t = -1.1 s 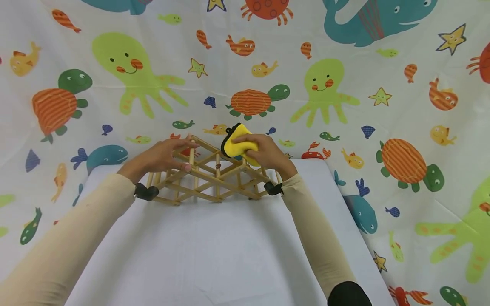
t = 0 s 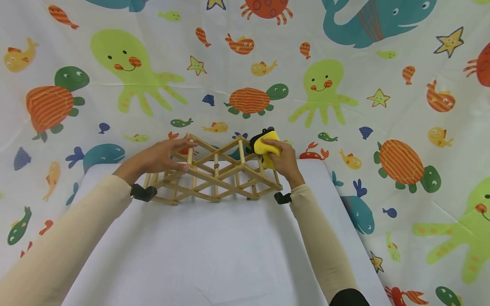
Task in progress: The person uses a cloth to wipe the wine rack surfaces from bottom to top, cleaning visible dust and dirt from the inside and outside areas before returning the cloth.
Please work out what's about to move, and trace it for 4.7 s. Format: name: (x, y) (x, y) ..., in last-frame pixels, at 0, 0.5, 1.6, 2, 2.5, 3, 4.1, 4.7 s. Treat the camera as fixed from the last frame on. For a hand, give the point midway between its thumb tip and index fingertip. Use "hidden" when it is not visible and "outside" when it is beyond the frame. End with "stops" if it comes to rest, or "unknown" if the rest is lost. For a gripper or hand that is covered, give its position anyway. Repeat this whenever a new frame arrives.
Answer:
yellow and black cloth: (265, 144) (265, 151) (254, 183) (245, 194) (270, 177) (235, 199) (239, 191) (221, 197)
left hand: (189, 158) (187, 160) (175, 151) (171, 147) (174, 146) (174, 141) stops
right hand: (261, 146) (259, 153) (249, 189) (241, 202) (265, 180) (233, 203) (235, 195) (219, 208)

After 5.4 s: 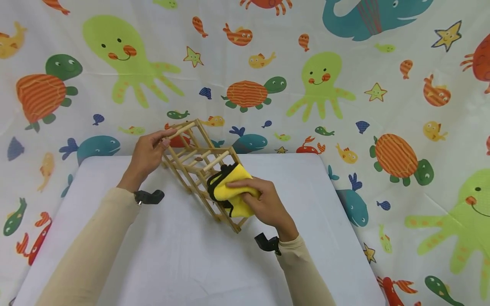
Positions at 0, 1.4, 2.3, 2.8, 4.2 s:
yellow and black cloth: (231, 188) (260, 176) (261, 192) (249, 161) (248, 222)
right hand: (230, 193) (262, 177) (259, 188) (253, 163) (247, 221)

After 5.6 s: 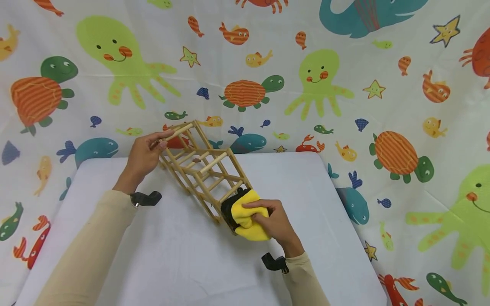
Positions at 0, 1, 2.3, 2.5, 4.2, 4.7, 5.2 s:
yellow and black cloth: (245, 212) (236, 182) (213, 189) (211, 188) (196, 188) (195, 181) (196, 185)
left hand: (165, 137) (165, 137) (165, 135) (166, 135) (172, 125) stops
right hand: (243, 211) (233, 181) (204, 178) (207, 179) (195, 179) (194, 170) (195, 172)

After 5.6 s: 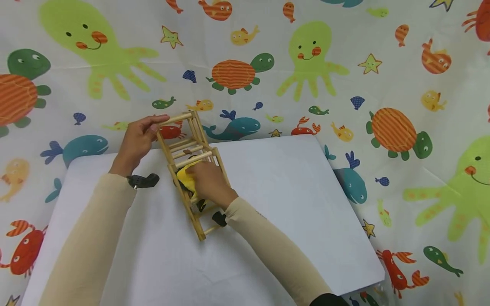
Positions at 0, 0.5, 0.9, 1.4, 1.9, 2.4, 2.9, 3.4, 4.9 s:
wooden lattice wine rack: (194, 172) (194, 174) (195, 173) (195, 172) (194, 172) (194, 170) (197, 183) stops
yellow and black cloth: (188, 180) (194, 181) (193, 164) (202, 151) (199, 154) (202, 155) (208, 163) (182, 134) (192, 147)
right hand: (187, 176) (188, 178) (188, 158) (194, 140) (192, 144) (197, 143) (203, 143) (176, 127) (183, 143)

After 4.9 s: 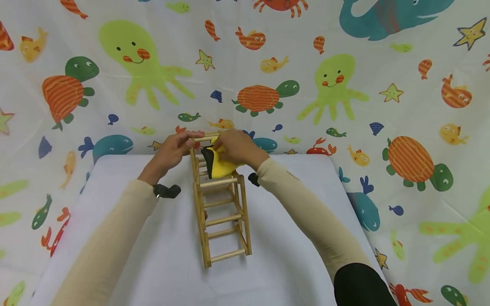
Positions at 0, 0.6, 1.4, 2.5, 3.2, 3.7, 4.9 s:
yellow and black cloth: (218, 161) (212, 169) (215, 154) (225, 127) (204, 140) (229, 122) (246, 112)
right hand: (209, 157) (207, 164) (207, 151) (221, 124) (197, 136) (224, 118) (246, 109)

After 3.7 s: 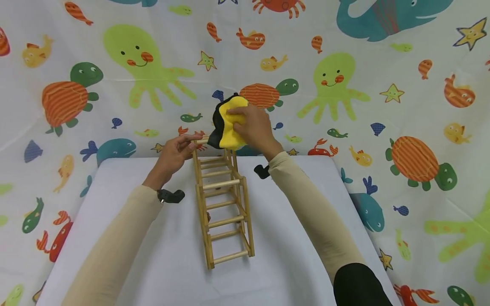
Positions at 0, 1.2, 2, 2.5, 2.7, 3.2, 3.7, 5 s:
wooden lattice wine rack: (221, 198) (221, 197) (221, 197) (222, 197) (222, 197) (222, 197) (221, 197) (233, 190)
yellow and black cloth: (229, 122) (246, 112) (237, 155) (240, 149) (245, 163) (258, 178) (262, 191) (257, 190)
right hand: (224, 117) (246, 109) (236, 159) (238, 154) (240, 165) (248, 178) (264, 183) (257, 187)

